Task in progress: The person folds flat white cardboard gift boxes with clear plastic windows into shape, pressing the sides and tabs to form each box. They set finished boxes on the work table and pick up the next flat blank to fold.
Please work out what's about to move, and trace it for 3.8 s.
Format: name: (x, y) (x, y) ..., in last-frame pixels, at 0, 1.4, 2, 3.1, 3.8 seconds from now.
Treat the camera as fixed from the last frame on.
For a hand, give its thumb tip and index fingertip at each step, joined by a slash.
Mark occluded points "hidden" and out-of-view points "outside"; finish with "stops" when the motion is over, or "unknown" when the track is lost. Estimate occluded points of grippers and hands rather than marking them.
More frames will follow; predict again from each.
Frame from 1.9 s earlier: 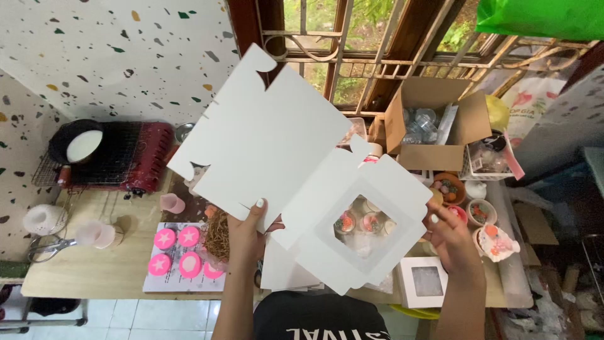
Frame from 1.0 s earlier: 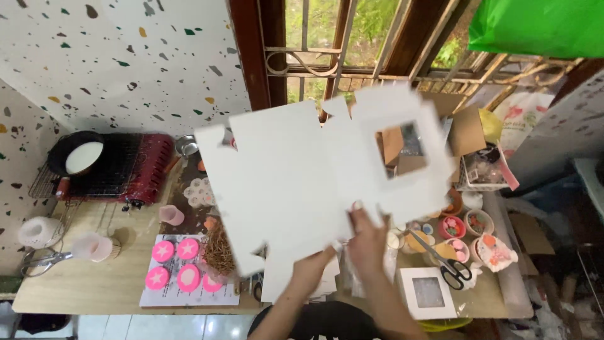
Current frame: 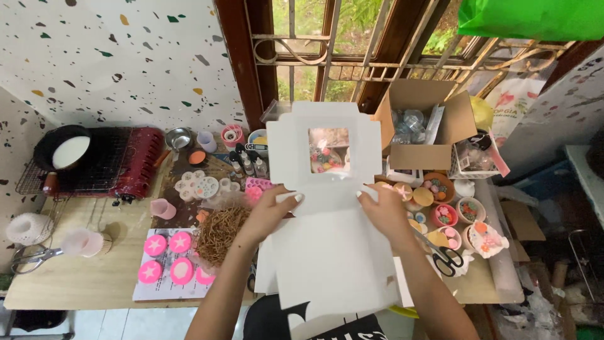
white cardboard gift box with window: (328, 212) (326, 228) (328, 234) (337, 220) (335, 181)
left hand: (300, 198)/(300, 200) (296, 207)/(296, 219) (308, 229)/(303, 223) (300, 244)/(300, 238) (295, 223)/(291, 207)
right hand: (359, 194)/(363, 186) (358, 210)/(355, 209) (359, 216)/(384, 197) (364, 182)/(372, 160) (367, 205)/(368, 193)

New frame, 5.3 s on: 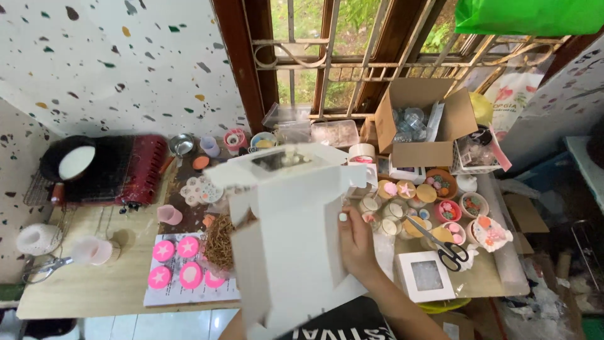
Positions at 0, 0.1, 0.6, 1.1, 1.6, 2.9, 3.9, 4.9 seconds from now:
white cardboard gift box with window: (293, 227) (296, 235) (324, 189) (331, 183) (326, 196) (314, 193) (325, 204) (320, 203)
left hand: (281, 223)/(292, 216) (263, 215)/(282, 212) (306, 204)/(271, 183) (295, 188)/(296, 199) (292, 205)/(290, 190) (335, 237)/(336, 237) (335, 203)/(342, 195) (341, 207)/(347, 201)
right hand: (344, 216)/(338, 216) (342, 219)/(337, 218) (345, 212)/(345, 210) (364, 186)/(361, 184) (376, 183)/(366, 175) (402, 173)/(395, 155) (377, 235)/(378, 217) (365, 239)/(367, 226)

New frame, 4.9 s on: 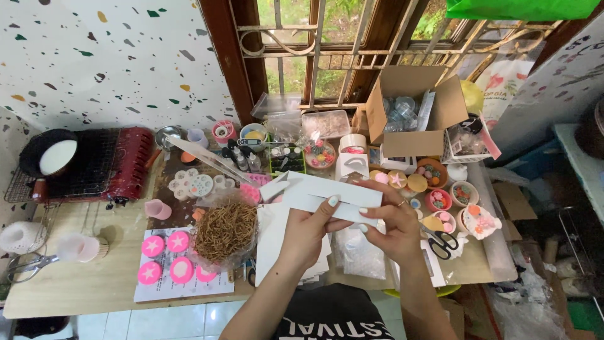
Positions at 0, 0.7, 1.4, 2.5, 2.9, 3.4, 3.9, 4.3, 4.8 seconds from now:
white cardboard gift box with window: (311, 194) (308, 203) (303, 291) (313, 285) (313, 289) (318, 310) (313, 282) (348, 183) (334, 161)
left hand: (333, 198)/(339, 191) (304, 191)/(307, 179) (322, 275)/(327, 274) (328, 262)/(328, 264) (333, 269)/(335, 270) (339, 280)/(343, 282) (323, 250)/(333, 255) (207, 205)/(233, 180) (255, 198)/(237, 179)
right hand: (357, 229)/(359, 217) (349, 247)/(353, 220) (358, 262)/(341, 256) (347, 247)/(344, 240) (350, 254)/(348, 248) (350, 274)/(344, 269) (360, 289)/(333, 249) (370, 222)/(380, 209) (347, 239)/(354, 223)

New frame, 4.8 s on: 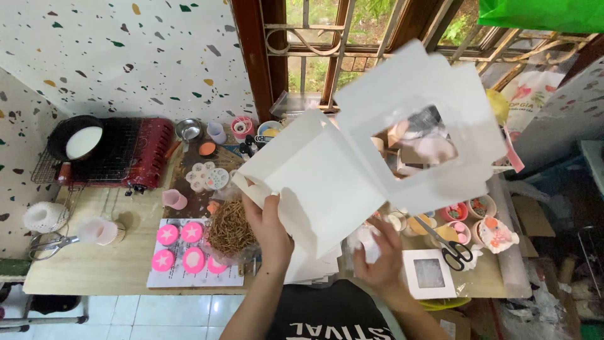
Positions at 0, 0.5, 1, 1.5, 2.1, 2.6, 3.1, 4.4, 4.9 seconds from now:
white cardboard gift box with window: (354, 165) (395, 172) (383, 171) (368, 187) (349, 227) (343, 253) (336, 266) (345, 286) (347, 244)
left hand: (273, 197)/(257, 176) (351, 266)/(336, 212) (333, 213)/(317, 202) (304, 218)/(320, 155) (334, 256)/(347, 242) (359, 245)/(360, 235) (339, 252)/(345, 245) (352, 260)/(356, 261) (340, 246)/(342, 250)
right hand: (361, 243)/(370, 229) (403, 208)/(413, 186) (408, 202)/(402, 179) (401, 192)/(387, 188) (378, 201)/(368, 217) (378, 224)/(364, 196) (360, 235)/(351, 217) (373, 257)/(360, 247) (367, 208)/(357, 198)

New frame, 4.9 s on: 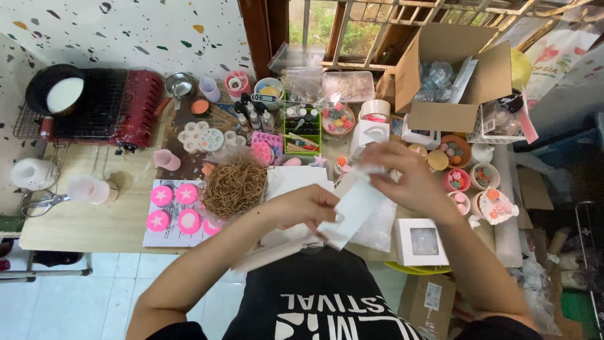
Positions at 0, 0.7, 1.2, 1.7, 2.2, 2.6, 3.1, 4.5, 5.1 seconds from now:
white cardboard gift box with window: (344, 215) (334, 172) (316, 149) (313, 145) (301, 151) (312, 133) (322, 137) (339, 127) (336, 126)
left hand: (337, 217)/(339, 221) (325, 178)/(339, 175) (326, 156)/(330, 151) (332, 175)/(334, 156) (331, 175)/(333, 165) (328, 153)/(333, 147) (347, 168)/(352, 158) (362, 162)/(367, 155) (368, 173)/(370, 169)
right hand: (369, 179)/(358, 168) (335, 207)/(333, 193) (362, 196)/(370, 172) (356, 188)/(365, 161) (355, 185)/(368, 156) (352, 192)/(356, 177) (375, 185)/(385, 144) (395, 192)/(396, 183) (389, 192)/(395, 181)

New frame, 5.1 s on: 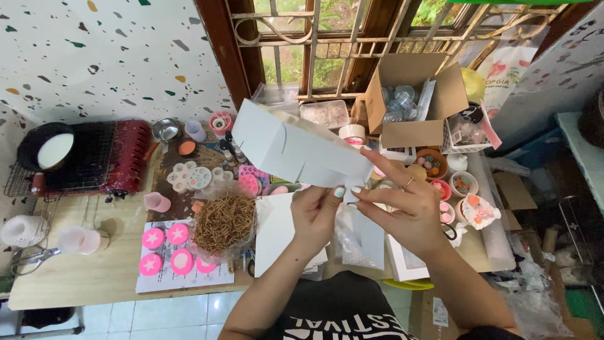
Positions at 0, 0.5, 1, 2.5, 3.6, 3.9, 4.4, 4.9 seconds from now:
white cardboard gift box with window: (304, 151) (295, 151) (294, 159) (324, 221) (314, 228) (311, 205) (307, 207) (307, 207)
left hand: (339, 190)/(342, 186) (336, 193)/(332, 176) (334, 203)/(337, 195) (293, 177)/(306, 174) (280, 224)/(288, 223) (285, 240)/(282, 226) (261, 242)/(259, 233) (220, 233)/(198, 216)
right hand: (357, 205)/(359, 194) (346, 207)/(351, 193) (342, 201)/(364, 164) (360, 202)/(363, 168) (342, 214)/(335, 218) (334, 198)/(328, 204) (314, 205)/(322, 195) (222, 213)/(216, 203)

